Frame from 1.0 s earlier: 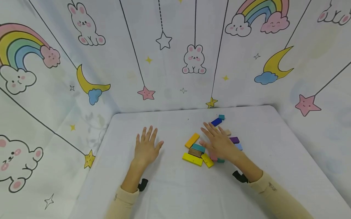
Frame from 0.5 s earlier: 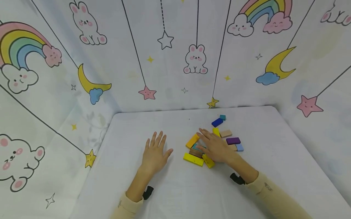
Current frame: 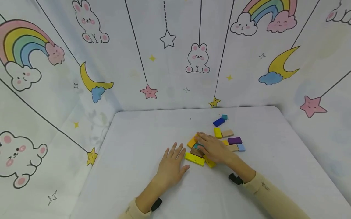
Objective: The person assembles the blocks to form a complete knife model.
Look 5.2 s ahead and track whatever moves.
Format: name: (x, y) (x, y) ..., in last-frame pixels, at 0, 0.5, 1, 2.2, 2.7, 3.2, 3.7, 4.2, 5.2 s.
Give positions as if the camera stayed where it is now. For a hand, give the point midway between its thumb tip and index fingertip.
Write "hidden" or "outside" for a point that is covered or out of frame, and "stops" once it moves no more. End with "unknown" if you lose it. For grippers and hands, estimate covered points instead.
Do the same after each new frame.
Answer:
long yellow block: (195, 159) (195, 159) (195, 159) (172, 155) (170, 149) (168, 143) (168, 139) (168, 135) (170, 131)
long orange block: (194, 141) (194, 141) (194, 140) (194, 140) (193, 137) (193, 136) (193, 135) (192, 134) (190, 132)
left hand: (188, 158) (197, 169) (197, 171) (176, 166) unknown
right hand: (198, 143) (198, 146) (199, 146) (198, 144) (196, 144) (194, 142) (193, 141) (192, 140) (189, 139)

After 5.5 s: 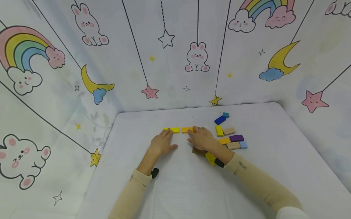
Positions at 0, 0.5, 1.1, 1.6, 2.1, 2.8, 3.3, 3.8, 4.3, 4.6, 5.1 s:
left hand: (175, 139) (176, 138) (176, 137) (176, 137) (178, 137) (187, 138) unknown
right hand: (189, 137) (187, 135) (187, 134) (187, 134) (189, 133) (194, 133) (204, 130) (213, 132) (220, 134) stops

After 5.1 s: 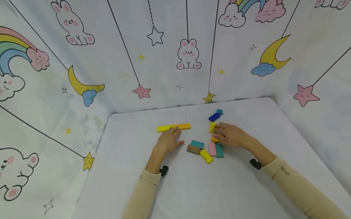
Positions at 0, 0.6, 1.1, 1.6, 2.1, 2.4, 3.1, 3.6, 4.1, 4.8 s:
short yellow block: (213, 127) (210, 127) (207, 126) (206, 126) (202, 126) (200, 126) (197, 125) stops
right hand: (215, 134) (212, 134) (208, 134) (206, 134) (201, 134) (199, 134) unknown

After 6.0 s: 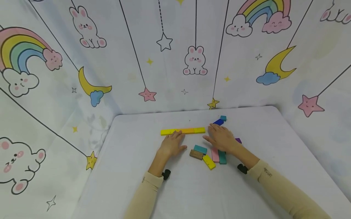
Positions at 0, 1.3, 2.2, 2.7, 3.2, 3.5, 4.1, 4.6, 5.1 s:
dark blue block: (218, 123) (218, 123) (217, 126) (215, 127) (215, 128) (213, 129) (211, 129) stops
right hand: (207, 133) (217, 129) (217, 133) (214, 134) (213, 136) (212, 136) (210, 136) stops

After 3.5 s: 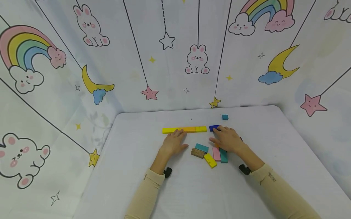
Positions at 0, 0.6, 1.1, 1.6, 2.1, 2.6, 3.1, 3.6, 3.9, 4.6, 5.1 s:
right hand: (213, 135) (212, 135) (210, 135) (210, 135) (210, 135) (214, 135) (221, 138) (226, 141) (227, 141) (225, 138) (223, 136)

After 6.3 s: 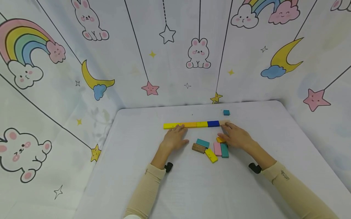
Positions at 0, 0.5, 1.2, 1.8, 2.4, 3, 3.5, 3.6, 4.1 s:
teal rectangular block: (203, 143) (203, 143) (203, 143) (203, 143) (202, 142) (201, 141) (200, 139) (200, 139) (199, 136)
right hand: (222, 131) (223, 131) (219, 135) (210, 144) (202, 152) (200, 153) (197, 150) stops

